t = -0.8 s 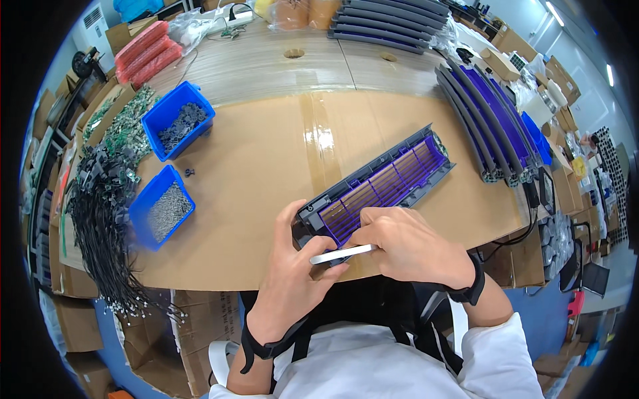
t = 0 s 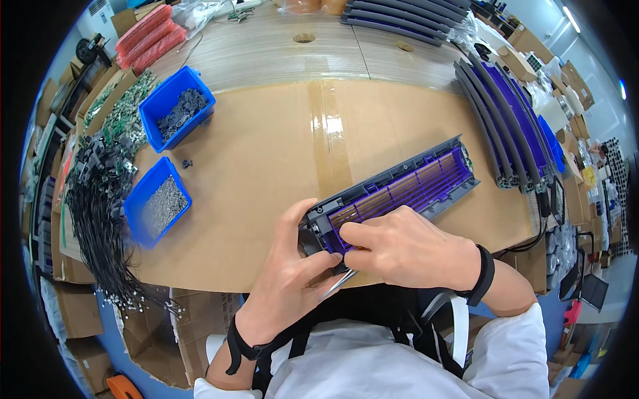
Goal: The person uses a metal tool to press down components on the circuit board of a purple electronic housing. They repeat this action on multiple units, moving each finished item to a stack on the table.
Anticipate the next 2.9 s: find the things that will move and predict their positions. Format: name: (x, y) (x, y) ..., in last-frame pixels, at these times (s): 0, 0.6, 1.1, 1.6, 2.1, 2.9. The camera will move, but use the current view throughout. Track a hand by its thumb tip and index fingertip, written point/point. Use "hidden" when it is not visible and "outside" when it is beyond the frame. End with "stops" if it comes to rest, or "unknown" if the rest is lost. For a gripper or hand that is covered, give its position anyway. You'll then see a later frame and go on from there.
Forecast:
gray housing with purple grille: (387, 198) (392, 206) (389, 207) (375, 212) (364, 214) (360, 214)
flat metal tool: (345, 278) (379, 265) (387, 268) (388, 264) (361, 265) (382, 256)
left hand: (339, 275)/(336, 259) (342, 273)/(336, 258) (339, 277)/(345, 258) (307, 276)/(318, 260) (276, 262)/(293, 248) (324, 265)/(347, 244)
right hand: (365, 266)/(363, 257) (400, 260)/(392, 255) (399, 253)/(391, 246) (399, 246)/(380, 246) (373, 251)/(358, 242) (404, 243)/(383, 239)

